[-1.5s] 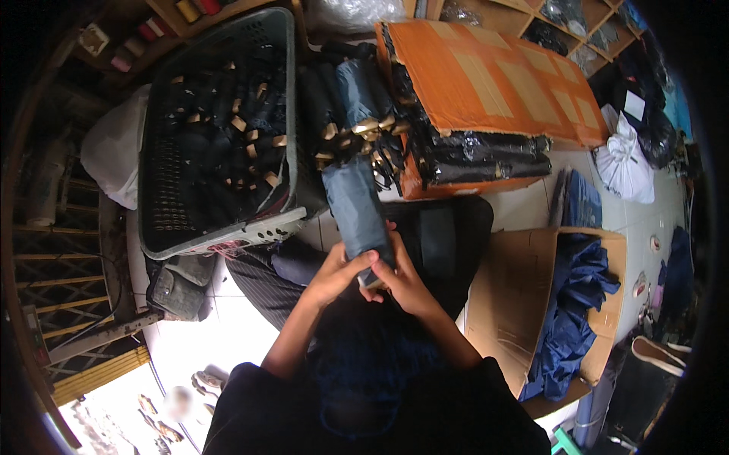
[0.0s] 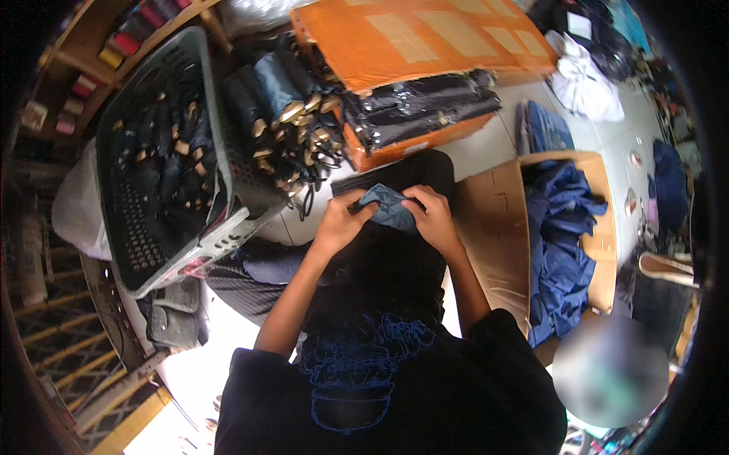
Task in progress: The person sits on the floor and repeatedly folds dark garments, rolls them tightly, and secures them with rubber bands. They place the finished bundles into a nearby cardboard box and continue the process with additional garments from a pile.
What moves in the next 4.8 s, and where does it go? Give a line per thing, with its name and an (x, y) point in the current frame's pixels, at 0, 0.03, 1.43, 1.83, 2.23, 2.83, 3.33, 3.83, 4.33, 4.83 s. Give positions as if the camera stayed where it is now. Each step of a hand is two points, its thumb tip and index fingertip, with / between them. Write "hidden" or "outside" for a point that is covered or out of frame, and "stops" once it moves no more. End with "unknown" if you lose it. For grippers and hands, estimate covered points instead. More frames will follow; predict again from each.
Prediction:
blue-grey umbrella sleeve: (387, 207) (390, 208) (372, 197) (363, 196) (362, 198) (358, 196) hidden hidden hidden hidden
bunch of blue-grey umbrella sleeves: hidden hidden hidden hidden hidden (591, 292) (588, 253) (556, 226) (448, 153) hidden
blue-grey umbrella sleeve: hidden hidden hidden hidden hidden hidden hidden hidden (565, 237) (485, 218)
left hand: (371, 205)/(367, 194) (372, 208)/(368, 198) (359, 217)/(355, 213) (350, 217)/(347, 213) (352, 220)/(348, 216) (348, 218)/(344, 215) (385, 219)/(378, 198) (549, 220)/(552, 206) (463, 164)/(474, 152) (470, 210)/(472, 186)
right hand: (404, 203)/(405, 192) (406, 202)/(407, 190) (582, 293)/(588, 291) (580, 272)/(593, 271) (551, 253)/(577, 253) (609, 280)/(622, 270) (617, 252)/(617, 248) (589, 232)/(571, 232) (597, 233)/(580, 233) (522, 191)/(515, 193)

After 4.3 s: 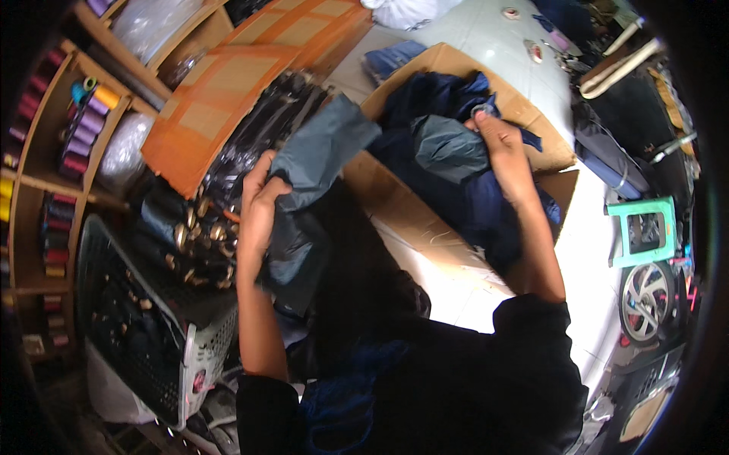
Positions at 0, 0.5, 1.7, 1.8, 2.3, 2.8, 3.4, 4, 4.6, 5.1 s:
bunch of blue-grey umbrella sleeves: (313, 165) hidden (282, 268) (282, 268) (282, 268) (282, 268) (282, 268) (284, 267) (293, 296) (302, 290)
blue-grey umbrella sleeve: (451, 148) (340, 207) hidden hidden hidden hidden hidden hidden hidden hidden
blue-grey umbrella sleeve: hidden hidden hidden hidden hidden (488, 156) (287, 255) (287, 255) hidden hidden
left hand: (288, 183)/(293, 164) (323, 212)/(317, 189) (503, 264)/(478, 246) (492, 237)/(453, 224) (474, 212)/(460, 187) (449, 152)/(448, 144) (298, 289)/(274, 265) (319, 298)/(311, 287) (262, 314)/(253, 292) (285, 299)/(284, 288)
right hand: (478, 116)/(467, 130) (343, 161)/(349, 164) (518, 246)/(517, 233) (519, 243)/(513, 215) (508, 231)/(498, 219) (550, 154)/(512, 152) (482, 234)/(483, 211) (515, 224)/(498, 199) (516, 227)/(498, 201) (522, 217)/(501, 195)

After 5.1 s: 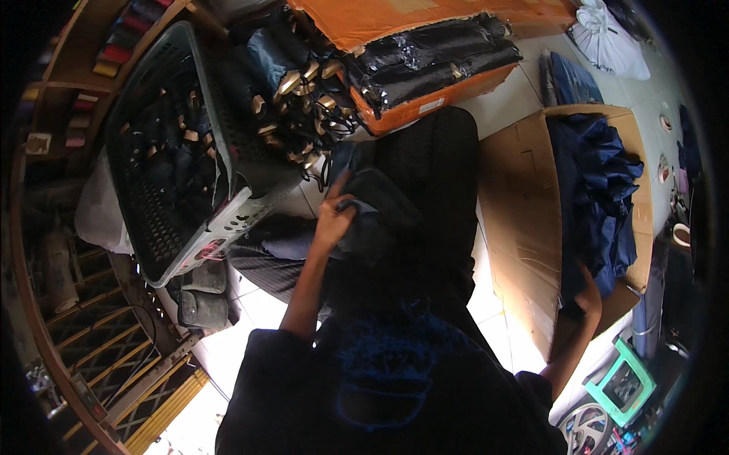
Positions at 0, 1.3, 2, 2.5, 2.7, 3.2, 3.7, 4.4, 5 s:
bunch of blue-grey umbrella sleeves: (370, 210) (355, 220) (364, 210) (439, 209) (471, 187) stops
left hand: (351, 210)/(357, 198) (333, 204)/(337, 195) (347, 183)/(343, 191) (417, 199)/(414, 177) (428, 193)/(419, 170) (340, 194)/(334, 186) (431, 177)/(419, 147) (466, 207)/(472, 187) (575, 234)/(597, 209)
right hand: (577, 293)/(577, 261) (575, 300)/(580, 270) (570, 302)/(571, 264) (573, 297)/(573, 263) (573, 295)/(574, 262) (585, 295)/(598, 273) (592, 258)/(612, 221) (565, 265)/(571, 253) (619, 243)/(618, 231)

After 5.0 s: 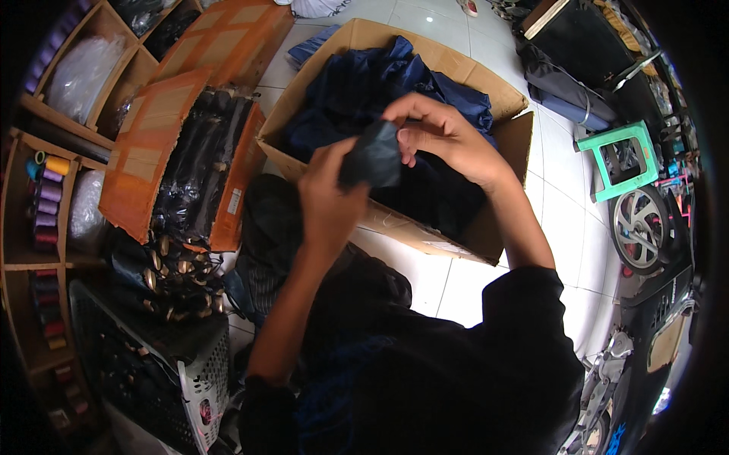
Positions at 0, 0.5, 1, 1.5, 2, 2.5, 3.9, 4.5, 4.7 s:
blue-grey umbrella sleeve: hidden hidden hidden hidden (407, 156) (259, 256) hidden hidden hidden
blue-grey umbrella sleeve: hidden hidden hidden hidden hidden hidden hidden (226, 302) (208, 302)
left hand: (369, 177)/(358, 142) (371, 220)/(368, 170) (379, 194)/(369, 186) (369, 188)/(377, 153) (313, 229)/(304, 176) (235, 240)/(243, 212) (294, 285)/(283, 270) (246, 321)/(234, 320) (239, 342)/(220, 343)
right hand: (406, 132)/(394, 127) (410, 186)/(393, 142) (444, 243)/(437, 217) (415, 137)/(401, 121) (420, 164)/(421, 151) (427, 190)/(428, 195) (370, 250)/(374, 244) (259, 305)/(252, 302) (236, 305)/(231, 305)

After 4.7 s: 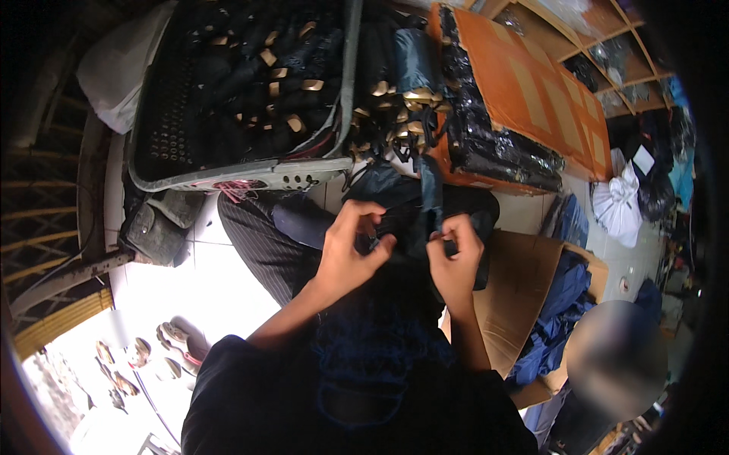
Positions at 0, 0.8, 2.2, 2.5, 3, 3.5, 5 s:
folded blue-grey umbrella with gold handle: hidden hidden outside (363, 34) (374, 128) (410, 172) (445, 228)
left hand: (386, 236)/(380, 212) (345, 249)/(341, 242) (328, 257)/(319, 249) (338, 224)/(329, 198) (357, 202)/(357, 190) (324, 191)/(346, 165) (442, 274)/(443, 235)
right hand: (436, 233)/(444, 234) (342, 240)/(344, 232) (294, 8)/outside (382, 30)/(359, 31) (476, 159)/(459, 134) (431, 156)/(421, 128) (454, 221)/(431, 210)

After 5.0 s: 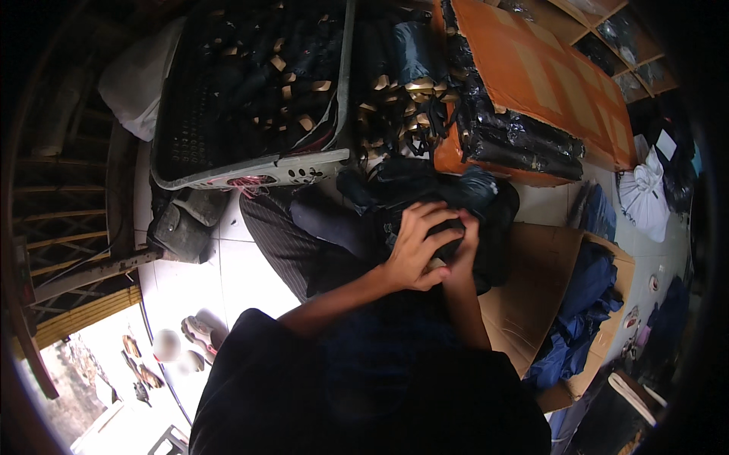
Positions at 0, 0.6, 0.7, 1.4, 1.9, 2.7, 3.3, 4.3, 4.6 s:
blue-grey umbrella sleeve: hidden (394, 184) (397, 185) (400, 189) (403, 194) (392, 192) (363, 177) (417, 209) (398, 206)
folded blue-grey umbrella with gold handle: (453, 218) (419, 246) (417, 246) (424, 250) (428, 254) (433, 253) (408, 242) (403, 283) (389, 280)
left hand: (448, 265)/(450, 224) (376, 211)/(376, 205) (388, 213)/(389, 208) (398, 219)/(392, 217) (401, 236)/(401, 231) (414, 248)/(416, 243) (401, 221)/(388, 196) (388, 246)/(397, 227) (394, 225)/(399, 219)
right hand: (464, 211)/(441, 201) (420, 268)/(417, 229) (413, 270)/(414, 228) (420, 281)/(420, 226) (435, 277)/(436, 222) (419, 263)/(438, 214) (400, 261)/(417, 205) (423, 258)/(413, 237) (393, 273)/(398, 241)

